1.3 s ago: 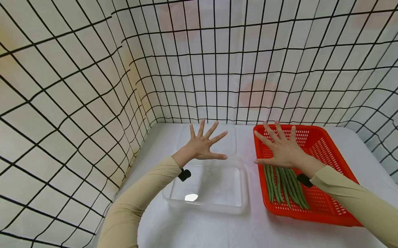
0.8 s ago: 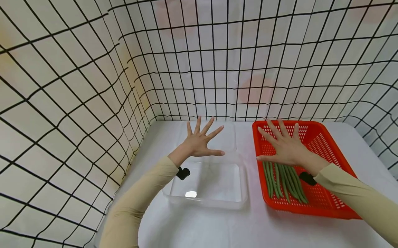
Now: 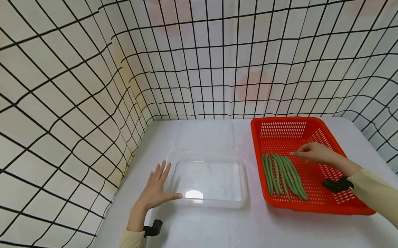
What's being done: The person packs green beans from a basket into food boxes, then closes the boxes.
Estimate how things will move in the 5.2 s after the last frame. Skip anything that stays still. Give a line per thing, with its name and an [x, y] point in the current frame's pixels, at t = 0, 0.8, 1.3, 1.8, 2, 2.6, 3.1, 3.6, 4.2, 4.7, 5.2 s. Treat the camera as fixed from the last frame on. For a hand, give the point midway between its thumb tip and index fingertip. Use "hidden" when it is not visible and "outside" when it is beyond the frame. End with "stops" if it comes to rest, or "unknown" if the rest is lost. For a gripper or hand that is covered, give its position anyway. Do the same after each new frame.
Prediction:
green bean: hidden [293, 174] [297, 171] [247, 142] [219, 149] [187, 172] [181, 182] [184, 179] stops
right hand: [295, 158] [296, 179] [295, 172] [247, 144] [220, 150] [188, 174] [190, 170] [242, 146] [292, 165] [289, 173] [290, 166]

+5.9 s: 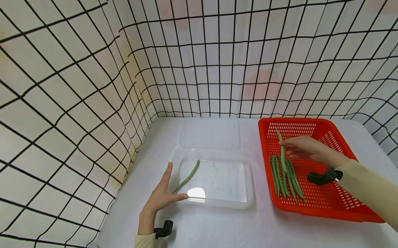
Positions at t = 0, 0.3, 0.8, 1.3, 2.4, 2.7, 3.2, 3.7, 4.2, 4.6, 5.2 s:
green bean: [282, 152] [255, 146] [212, 163] [201, 168] stops
green bean: hidden hidden hidden hidden hidden hidden [292, 176] [291, 176] [294, 162] [278, 144] [220, 162]
right hand: [281, 144] [255, 141] [216, 157] [208, 163] [287, 150] [295, 161] [293, 171] [290, 171] [293, 156] [277, 138] [221, 155]

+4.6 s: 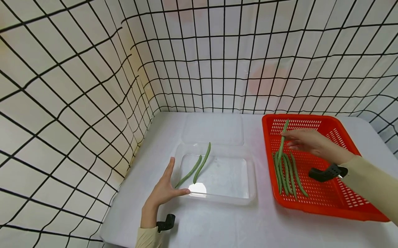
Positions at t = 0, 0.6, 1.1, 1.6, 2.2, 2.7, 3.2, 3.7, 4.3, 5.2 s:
green bean: [282, 141] [223, 159] [204, 177] stops
green bean: [297, 176] [297, 176] [297, 176] [297, 176] [297, 176] [297, 176] [297, 176] [292, 175] [292, 165] [241, 150]
right hand: [282, 136] [223, 151] [217, 159] [247, 143] [293, 145] [297, 159] [295, 167] [291, 170] [290, 159] [241, 144]

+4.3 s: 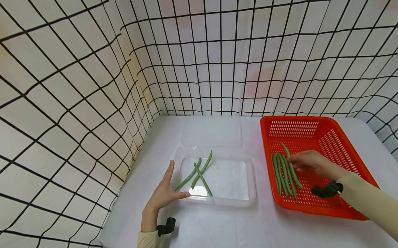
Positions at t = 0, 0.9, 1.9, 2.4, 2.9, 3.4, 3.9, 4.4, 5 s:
green bean: [291, 166] [240, 152] [210, 177] stops
green bean: [290, 177] [290, 177] [290, 177] [290, 177] [290, 177] [288, 177] [288, 174] [294, 156] [256, 150]
right hand: [289, 160] [239, 146] [228, 154] [270, 141] [295, 159] [287, 170] [286, 169] [293, 148] [254, 142]

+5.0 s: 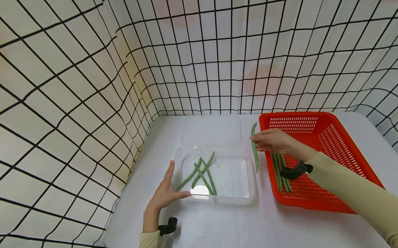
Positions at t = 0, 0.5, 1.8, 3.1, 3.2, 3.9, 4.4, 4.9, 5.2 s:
green bean: [255, 147] [226, 165] [217, 177] stops
green bean: [285, 172] [285, 172] [285, 172] [283, 170] [283, 171] [289, 155] [271, 148] [235, 156] [227, 162]
right hand: [253, 140] [225, 157] [269, 139] [281, 163] [281, 163] [289, 147] [271, 139] [236, 147] [228, 153]

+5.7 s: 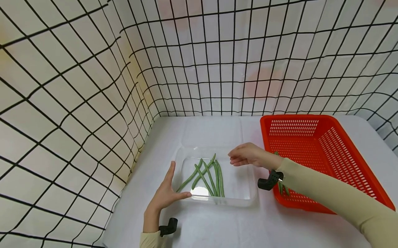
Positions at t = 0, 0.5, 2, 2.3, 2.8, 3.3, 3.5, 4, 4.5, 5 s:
green bean: [281, 174] [281, 174] [281, 174] [281, 173] [288, 158] [267, 151] [253, 152] [232, 164] [230, 179] [230, 179]
right hand: [232, 155] [267, 139] [278, 165] [280, 164] [287, 147] [266, 140] [253, 142] [233, 155] [237, 156] [264, 141]

